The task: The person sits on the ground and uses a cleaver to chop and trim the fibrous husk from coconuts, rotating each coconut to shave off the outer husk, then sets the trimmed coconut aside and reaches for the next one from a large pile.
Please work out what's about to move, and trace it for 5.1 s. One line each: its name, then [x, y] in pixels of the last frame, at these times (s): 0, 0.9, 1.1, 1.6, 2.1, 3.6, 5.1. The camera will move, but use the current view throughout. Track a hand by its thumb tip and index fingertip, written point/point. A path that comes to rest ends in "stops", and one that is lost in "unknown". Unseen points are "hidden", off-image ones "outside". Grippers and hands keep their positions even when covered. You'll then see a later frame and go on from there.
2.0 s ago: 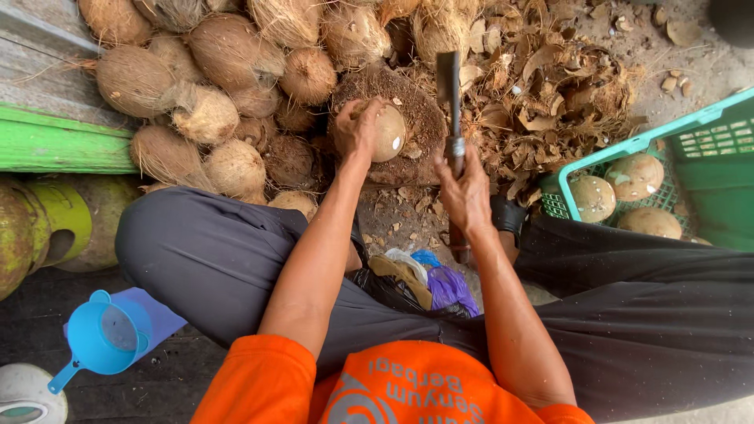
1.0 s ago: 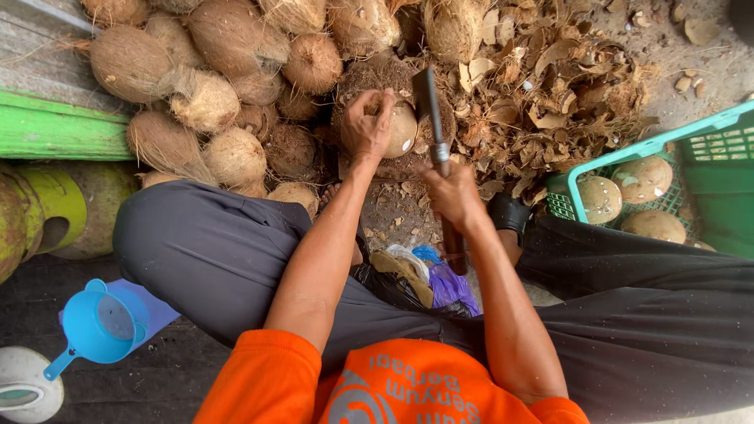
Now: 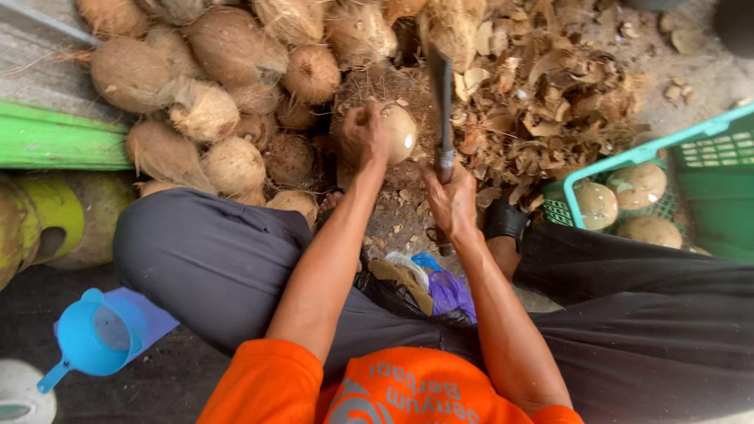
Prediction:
cleaver with wooden handle: [447, 155] [433, 171] [440, 168] [440, 170] [449, 154] [442, 162] [447, 162]
left hand: [372, 96]/[375, 113] [379, 99]/[377, 115] [375, 101]/[376, 117] [377, 93]/[368, 103] [396, 110]/[373, 105] [392, 101]/[383, 104] [395, 115]/[348, 100]
right hand: [423, 165]/[432, 178] [422, 179]/[431, 197] [422, 182]/[435, 190] [418, 184]/[435, 194] [427, 171]/[436, 176] [424, 172]/[430, 191] [445, 176]/[453, 189]

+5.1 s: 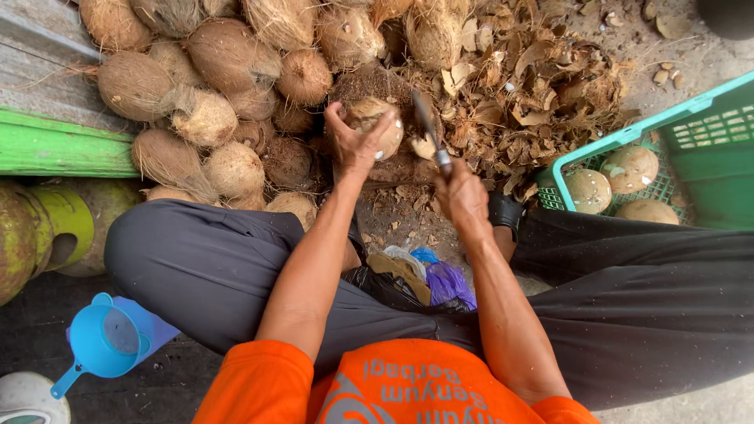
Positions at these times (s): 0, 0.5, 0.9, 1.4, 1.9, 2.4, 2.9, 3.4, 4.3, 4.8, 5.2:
cleaver with wooden handle: [442, 157] [446, 148] [437, 158] [448, 152] [444, 157] [431, 156] [425, 160] [436, 163] [437, 157] [437, 159] [436, 163]
left hand: [387, 113]/[342, 101] [371, 99]/[353, 96] [382, 95]/[385, 105] [379, 95]/[385, 110] [377, 95]/[382, 112] [378, 97]/[384, 115] [374, 97]/[377, 109] [382, 100]/[382, 115] [380, 103]/[363, 104] [386, 107]/[362, 107] [388, 108]/[366, 104]
right hand: [440, 171]/[449, 183] [435, 161]/[442, 169] [426, 166]/[434, 174] [428, 161]/[435, 179] [423, 163]/[429, 180] [416, 165]/[423, 181] [413, 170]/[424, 189] [419, 172]/[427, 188] [418, 169]/[431, 189] [417, 172]/[423, 187] [417, 177]/[424, 192]

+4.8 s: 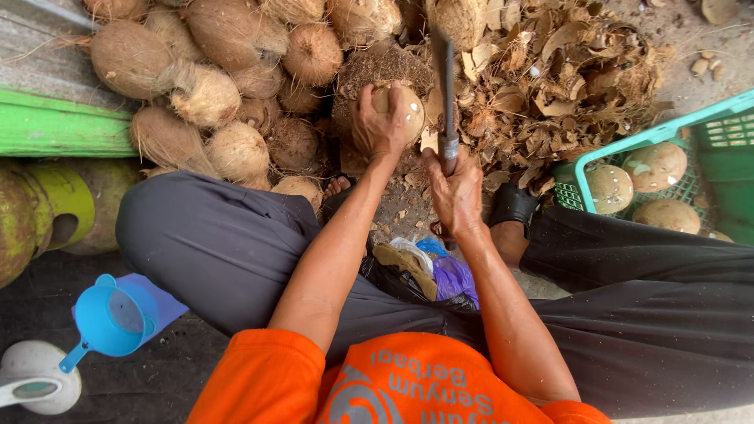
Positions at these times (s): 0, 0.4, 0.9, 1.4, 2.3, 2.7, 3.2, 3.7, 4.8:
left hand: [398, 87]/[373, 86] [401, 88]/[377, 83] [402, 86]/[384, 78] [401, 98]/[387, 86] [381, 85]/[373, 100] [376, 80]/[376, 102] [393, 88]/[381, 93] [409, 104]/[362, 92] [392, 77]/[386, 100]
right hand: [428, 160]/[434, 175] [427, 164]/[433, 180] [421, 159]/[432, 180] [425, 158]/[430, 179] [438, 145]/[452, 169] [420, 161]/[425, 170] [433, 163]/[442, 178] [425, 170]/[436, 184] [426, 160]/[431, 172]

